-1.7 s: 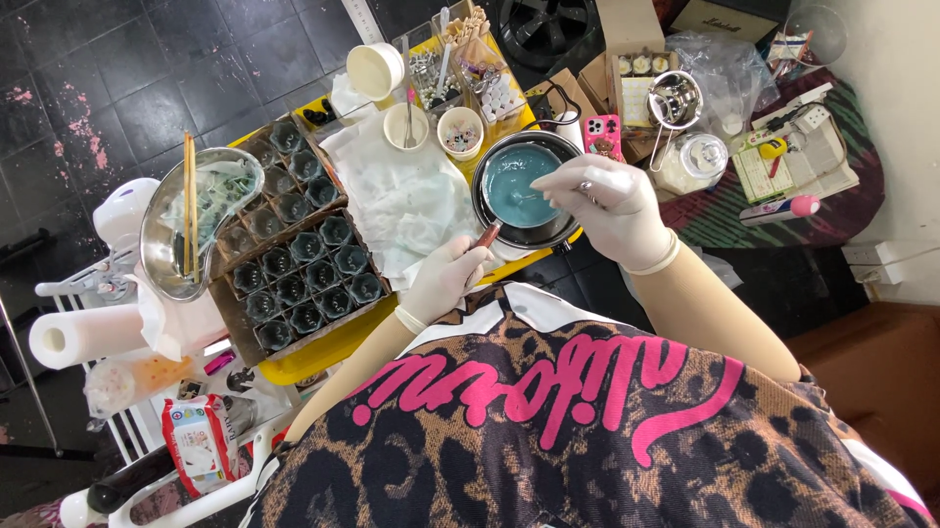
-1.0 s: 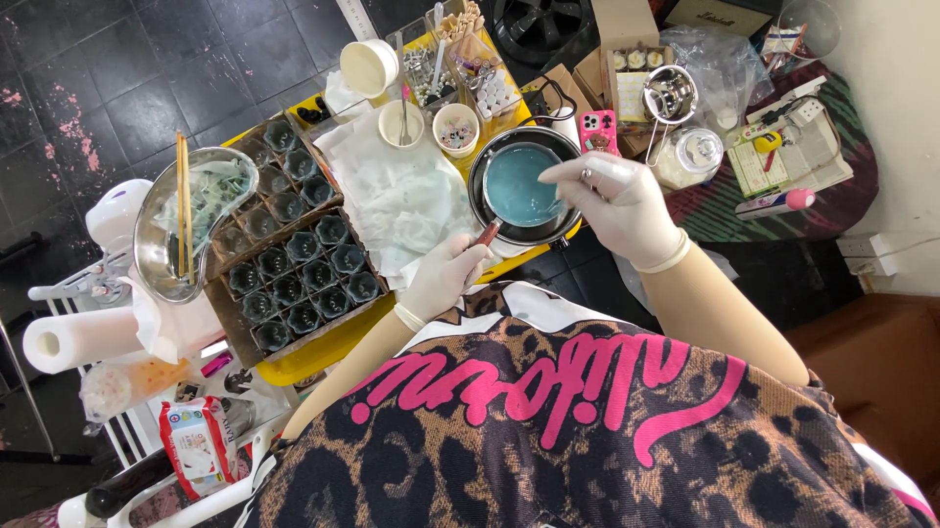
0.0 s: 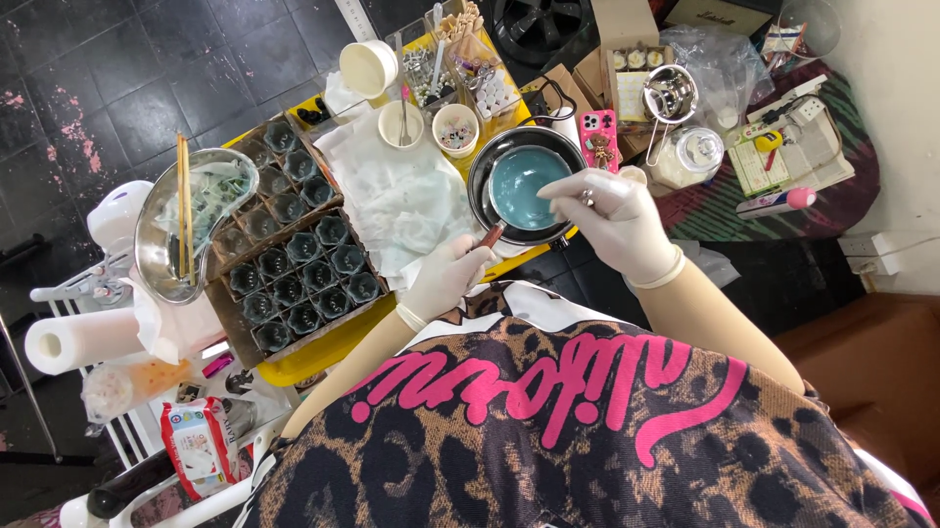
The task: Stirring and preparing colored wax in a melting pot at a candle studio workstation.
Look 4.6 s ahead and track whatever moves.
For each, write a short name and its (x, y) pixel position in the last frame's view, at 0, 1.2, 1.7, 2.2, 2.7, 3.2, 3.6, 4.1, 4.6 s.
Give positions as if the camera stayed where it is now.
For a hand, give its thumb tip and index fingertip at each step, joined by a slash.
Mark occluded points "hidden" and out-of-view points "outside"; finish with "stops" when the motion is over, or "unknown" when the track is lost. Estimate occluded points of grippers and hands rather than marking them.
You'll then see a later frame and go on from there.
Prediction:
thin metal stirring rod: (564, 204) (553, 196) (568, 201) (574, 188) (551, 203) (557, 213) (577, 189) (581, 188) (566, 180)
right hand: (560, 203)/(547, 195) (550, 195)/(541, 192) (566, 200)/(554, 196) (573, 190)/(562, 184) (551, 203)/(538, 200) (551, 211)/(538, 204) (577, 185)/(564, 179) (604, 182)/(593, 172) (600, 183)/(595, 175)

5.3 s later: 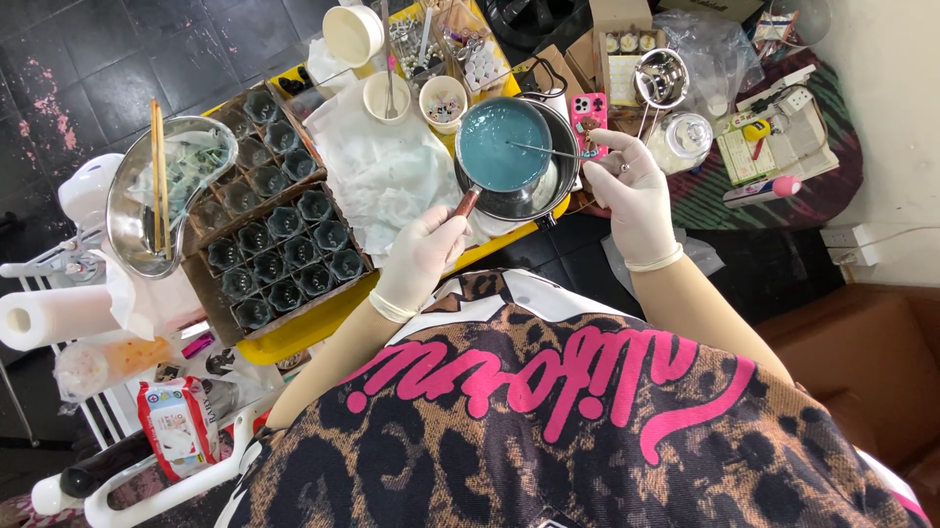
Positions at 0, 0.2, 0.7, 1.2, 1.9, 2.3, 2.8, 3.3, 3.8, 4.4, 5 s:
small saucepan of blue wax: (504, 145) (501, 144) (476, 143) (395, 153) (362, 178) (345, 183) (350, 181) (355, 169) (359, 164) (354, 165) (352, 167)
thin metal stirring rod: (566, 154) (563, 154) (544, 153) (464, 148) (422, 170) (402, 172) (409, 173) (416, 165) stops
white paper cup: (351, 34) (351, 34) (351, 34) (351, 34) (327, 24) (353, 23) (335, 27) (436, 46) (508, 128) (507, 141) (511, 154)
left hand: (461, 223)/(464, 235) (459, 224)/(462, 234) (432, 230)/(438, 242) (371, 247)/(382, 258) (350, 262)/(357, 272) (339, 266)/(347, 272) (341, 264)/(349, 270) (336, 253)/(345, 262) stops
right hand: (589, 169)/(594, 138) (588, 171)/(595, 133) (576, 183)/(577, 126) (509, 171)/(498, 105) (351, 19)/(373, 7) (380, 5)/outside (354, 1)/outside (478, 29)/(501, 28) (545, 148)/(543, 140) (539, 149)/(534, 142) (548, 149)/(538, 141)

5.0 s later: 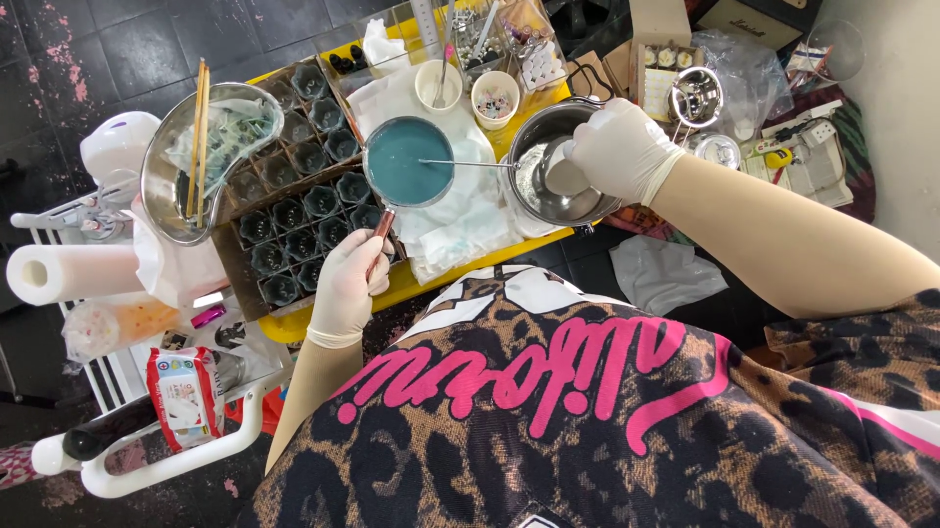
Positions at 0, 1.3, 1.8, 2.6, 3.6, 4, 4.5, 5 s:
small saucepan of blue wax: (408, 161) (403, 164) (393, 175) (391, 182) (385, 178) (388, 171) (411, 135) (540, 127)
thin metal stirring rod: (467, 163) (463, 166) (453, 172) (451, 176) (442, 176) (448, 170) (473, 143) (608, 137)
white paper cup: (567, 167) (585, 146) (546, 73) (398, 81) (383, 102) (383, 120) stops
left hand: (377, 242)/(384, 252) (373, 246)/(382, 256) (370, 260)/(377, 267) (376, 261)/(385, 269) (372, 257)/(381, 259) (369, 249)/(381, 252) (380, 228)/(389, 239) (485, 209)/(490, 222)
right hand: (599, 167)/(590, 158) (604, 125)/(615, 116) (566, 45)/(574, 41) (414, 64)/(417, 51) (399, 89)/(408, 77) (415, 69)/(424, 65) (520, 139)/(522, 111) (655, 159)/(658, 148)

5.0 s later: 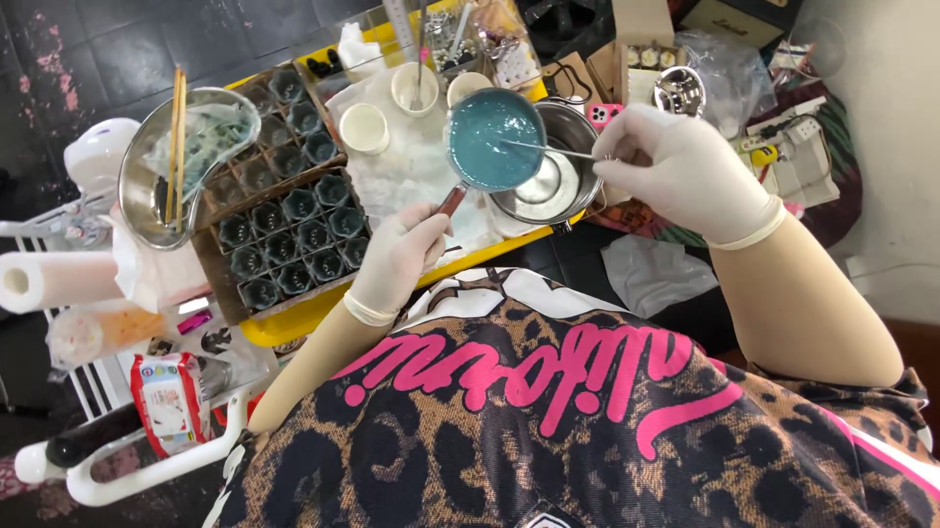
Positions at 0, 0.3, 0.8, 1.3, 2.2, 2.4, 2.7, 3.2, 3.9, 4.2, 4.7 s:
small saucepan of blue wax: (495, 139) (540, 153) (539, 165) stops
thin metal stirring rod: (555, 150) (595, 142) (577, 148) (580, 153) (561, 170) (576, 150) (574, 183) (592, 158) (591, 182) (569, 175) (577, 187)
left hand: (443, 221)/(450, 233) (483, 223)/(483, 234) (487, 230)/(491, 236) stops
right hand: (600, 171)/(605, 160) (628, 149)/(640, 133) (577, 153)/(570, 141) (590, 159)/(586, 153) (557, 172)/(560, 168) (583, 151)/(589, 152) (576, 184)/(581, 186) (604, 148)/(610, 157) (600, 175)/(603, 182) (574, 177)/(578, 178) (588, 180)/(590, 186)

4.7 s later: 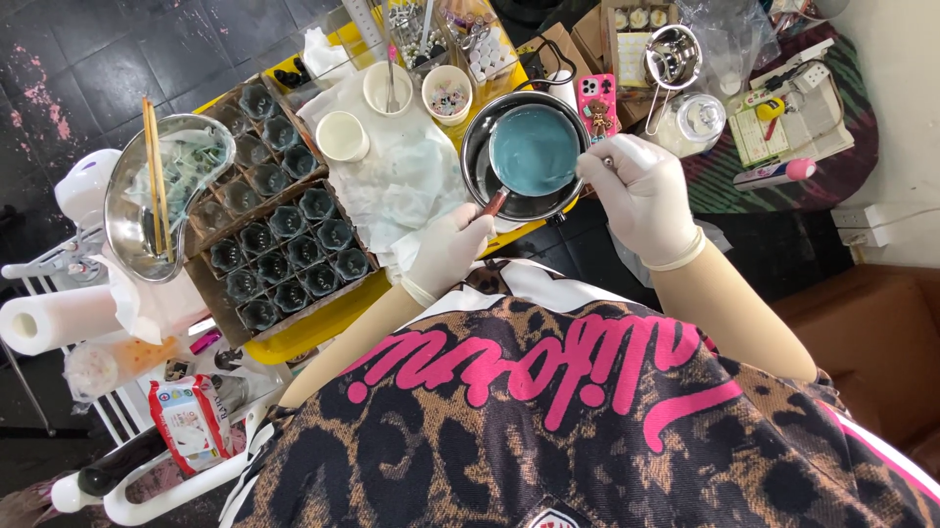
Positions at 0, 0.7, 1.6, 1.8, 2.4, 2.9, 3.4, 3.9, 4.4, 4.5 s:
thin metal stirring rod: (573, 172) (585, 158) (586, 183) (565, 188) (592, 179) (584, 175) (585, 180) (595, 173) (569, 164) (582, 144)
right hand: (583, 163)/(586, 169) (597, 155)/(600, 163) (598, 176)/(597, 183) (573, 184)/(572, 188) (612, 179)/(611, 188) (593, 180)/(600, 175) (587, 186)/(586, 181) (608, 173)/(612, 178) (581, 162)/(581, 159) (593, 155)/(597, 152)

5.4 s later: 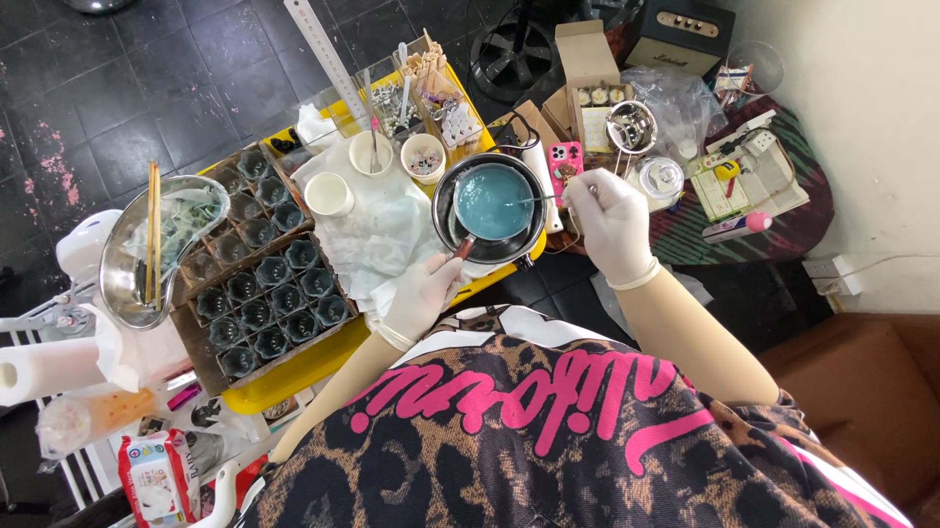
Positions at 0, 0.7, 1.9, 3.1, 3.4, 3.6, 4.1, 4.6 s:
thin metal stirring rod: (546, 197) (552, 198) (553, 224) (535, 209) (543, 219) (546, 226) (530, 220) (549, 211)
right hand: (573, 186)/(569, 197) (599, 183)/(585, 193) (589, 224)/(591, 234) (539, 213)/(550, 212) (551, 216)/(560, 218) (556, 226)/(563, 228) (540, 230)/(544, 229) (557, 216)/(567, 218)

